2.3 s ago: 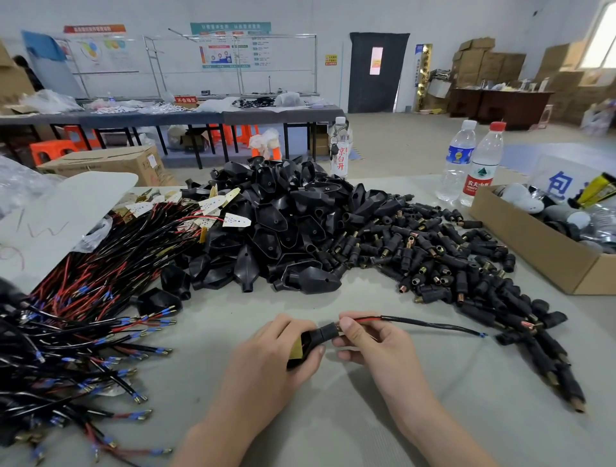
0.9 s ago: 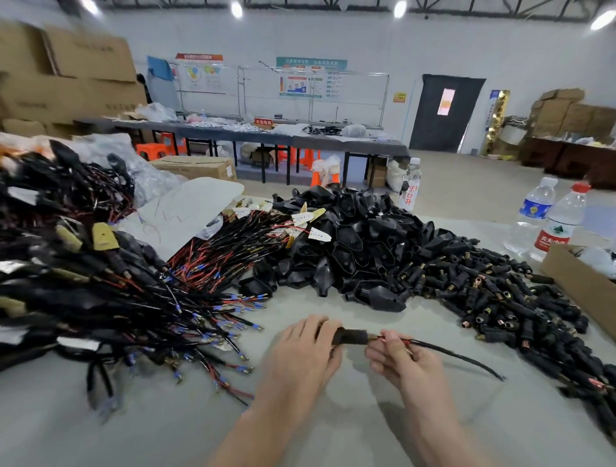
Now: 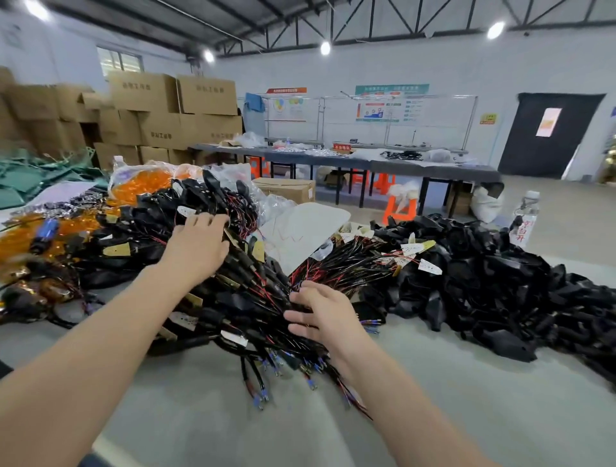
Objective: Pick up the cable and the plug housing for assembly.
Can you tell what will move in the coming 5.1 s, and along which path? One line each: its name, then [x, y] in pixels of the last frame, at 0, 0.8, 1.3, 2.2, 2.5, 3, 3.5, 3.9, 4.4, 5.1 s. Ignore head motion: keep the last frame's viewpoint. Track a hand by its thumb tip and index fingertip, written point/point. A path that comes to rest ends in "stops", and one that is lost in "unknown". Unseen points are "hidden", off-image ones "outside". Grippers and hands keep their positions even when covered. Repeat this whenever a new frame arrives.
black cable with LED board and red lead: hidden hidden [358, 263] [417, 319] [426, 324] [425, 319] [434, 338] [438, 341] [434, 337] [441, 333]
black diamond-shaped plastic housing: [508, 345] [508, 345] [508, 345] [499, 339] [523, 322] [538, 376] [543, 383] [537, 385] [515, 369] [516, 365]
left hand: [223, 239]/[222, 213] [340, 289]/[342, 279] [359, 261]/[352, 260] [418, 319]/[431, 329] [425, 324]/[440, 338] [448, 326]/[446, 336] [470, 351]/[464, 348] [469, 349]/[467, 345] [467, 343]/[465, 341] [466, 331]/[475, 341]
right hand: [301, 291]/[298, 283] [417, 330]/[406, 324] [455, 325]/[444, 318] [496, 347]/[507, 324] [517, 316]/[520, 308] [548, 362]/[515, 356] [556, 373]/[531, 361] [552, 379]/[526, 362] [529, 380]/[530, 354] [526, 383]/[530, 352]

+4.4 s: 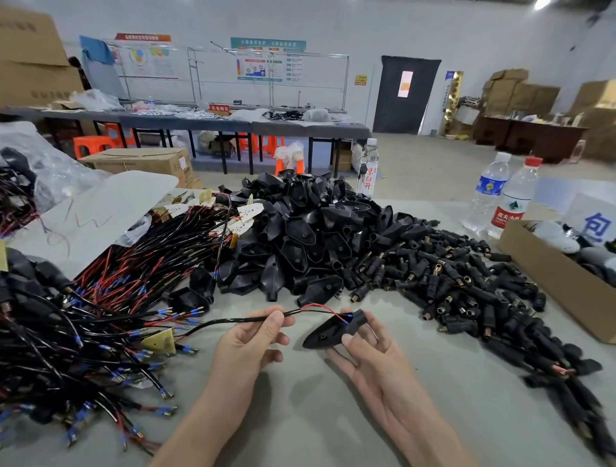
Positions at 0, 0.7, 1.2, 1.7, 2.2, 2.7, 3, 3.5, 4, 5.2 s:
black cable with LED board and red lead: [245, 320] [241, 317] [240, 317] [239, 316] [238, 337] [235, 310] [235, 307] [241, 315] [247, 314] [304, 326]
black diamond-shaped plastic housing: [333, 330] [329, 328] [323, 325] [311, 337] [300, 361] [309, 357] [311, 347] [310, 335] [297, 321] [269, 322]
left hand: [279, 318]/[285, 313] [269, 306]/[284, 314] [270, 308]/[283, 316] [282, 314]/[285, 310] [311, 346]/[316, 338] [300, 332]/[303, 337] [292, 328]/[300, 336] [305, 339]/[312, 335] [305, 337]/[309, 331] [273, 336]/[279, 328]
right hand: [340, 342]/[349, 308] [334, 348]/[342, 309] [339, 353]/[351, 327] [335, 352]/[340, 334] [307, 372]/[306, 352] [310, 367]/[308, 339] [317, 360]/[318, 336] [327, 347]/[326, 326] [330, 347]/[327, 336] [403, 327]/[398, 318]

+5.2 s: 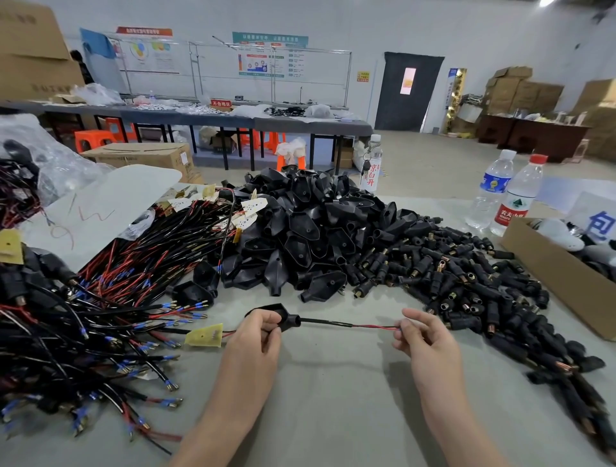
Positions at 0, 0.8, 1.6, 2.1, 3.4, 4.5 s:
black cable with LED board and red lead: [308, 321] [325, 330] [369, 357] [376, 362] [384, 373] [385, 372]
black diamond-shaped plastic housing: [273, 317] [271, 324] [310, 346] [305, 350] [302, 348] [297, 348]
left hand: [277, 330]/[283, 323] [230, 334]/[232, 317] [284, 339]/[287, 314] [283, 336]/[282, 332] [280, 338]/[289, 330] [278, 342]/[292, 321]
right hand: [406, 322]/[402, 314] [363, 337]/[352, 317] [323, 355]/[318, 327] [318, 356]/[311, 331] [318, 361]/[319, 337] [321, 356]/[321, 328]

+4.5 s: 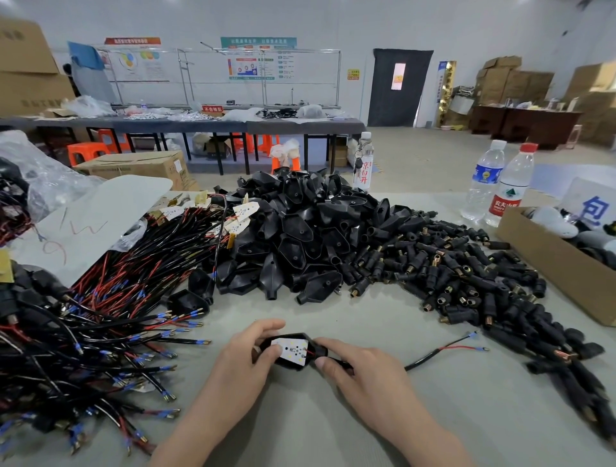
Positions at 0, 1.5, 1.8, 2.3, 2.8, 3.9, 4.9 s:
black cable with LED board and red lead: [383, 370] [326, 345] [323, 341] [324, 337] [319, 344] [276, 382] [280, 382]
black diamond-shaped plastic housing: [294, 350] [230, 325] [228, 325] [229, 330] [223, 329] [220, 350] [215, 349]
black rubber stem with threaded metal tip: [461, 315] [461, 315] [461, 315] [461, 315] [461, 315] [461, 315] [451, 326]
left hand: [275, 346]/[288, 324] [222, 320]/[225, 306] [218, 321]/[223, 305] [222, 322]/[228, 304] [215, 321]/[219, 304] [363, 372]/[360, 373] [345, 343]/[335, 353]
right hand: [318, 358]/[317, 329] [364, 352]/[349, 344] [361, 348]/[346, 345] [356, 343]/[355, 331] [358, 349]/[348, 344] [355, 334]/[349, 333] [448, 325]/[458, 320]

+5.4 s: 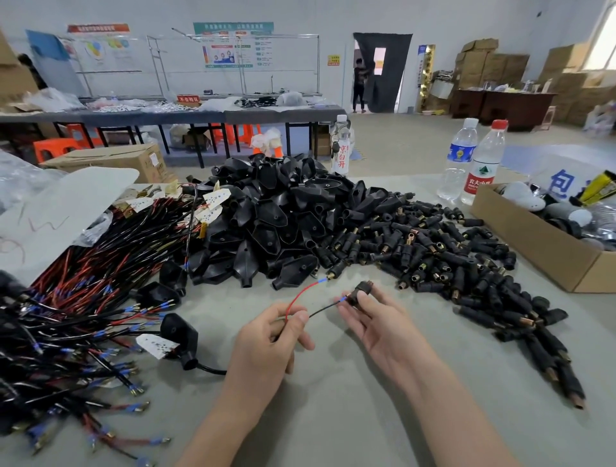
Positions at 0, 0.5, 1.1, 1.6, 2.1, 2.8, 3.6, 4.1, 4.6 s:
black cable with LED board and red lead: [243, 366] [242, 368] [244, 368] [243, 367] [241, 369] [267, 362] [263, 367] stops
black rubber stem with threaded metal tip: [359, 293] [360, 292] [363, 290] [342, 295] [320, 308] [334, 305] [331, 306] stops
left hand: [300, 312]/[305, 315] [303, 315]/[308, 318] [304, 313]/[311, 317] [302, 312]/[311, 315] [297, 308]/[311, 303] [278, 292]/[294, 305] [284, 308]/[290, 326] stops
right hand: [353, 294]/[350, 285] [355, 291]/[344, 286] [359, 290]/[346, 286] [339, 296]/[333, 290] [337, 290]/[319, 298] [353, 290]/[336, 295] stops

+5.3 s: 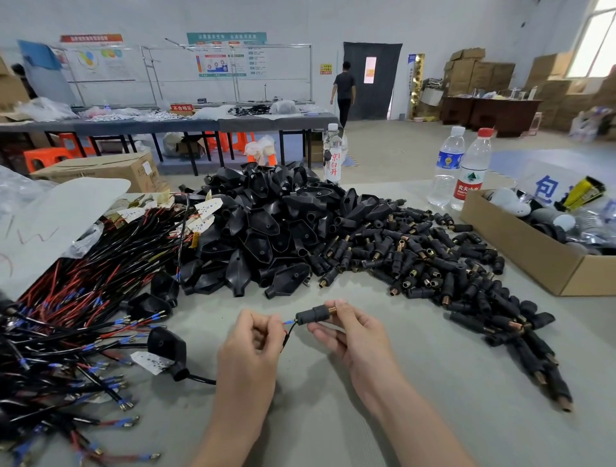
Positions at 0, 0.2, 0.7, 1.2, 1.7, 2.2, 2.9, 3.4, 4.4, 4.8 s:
left hand: [279, 317]/[275, 339] [287, 318]/[283, 327] [291, 324]/[289, 316] [293, 324]/[295, 314] [295, 327]/[295, 315] [296, 329]/[296, 319] [292, 330]/[295, 321] [294, 324]/[295, 317] [298, 329]/[300, 319] [298, 327]/[297, 319]

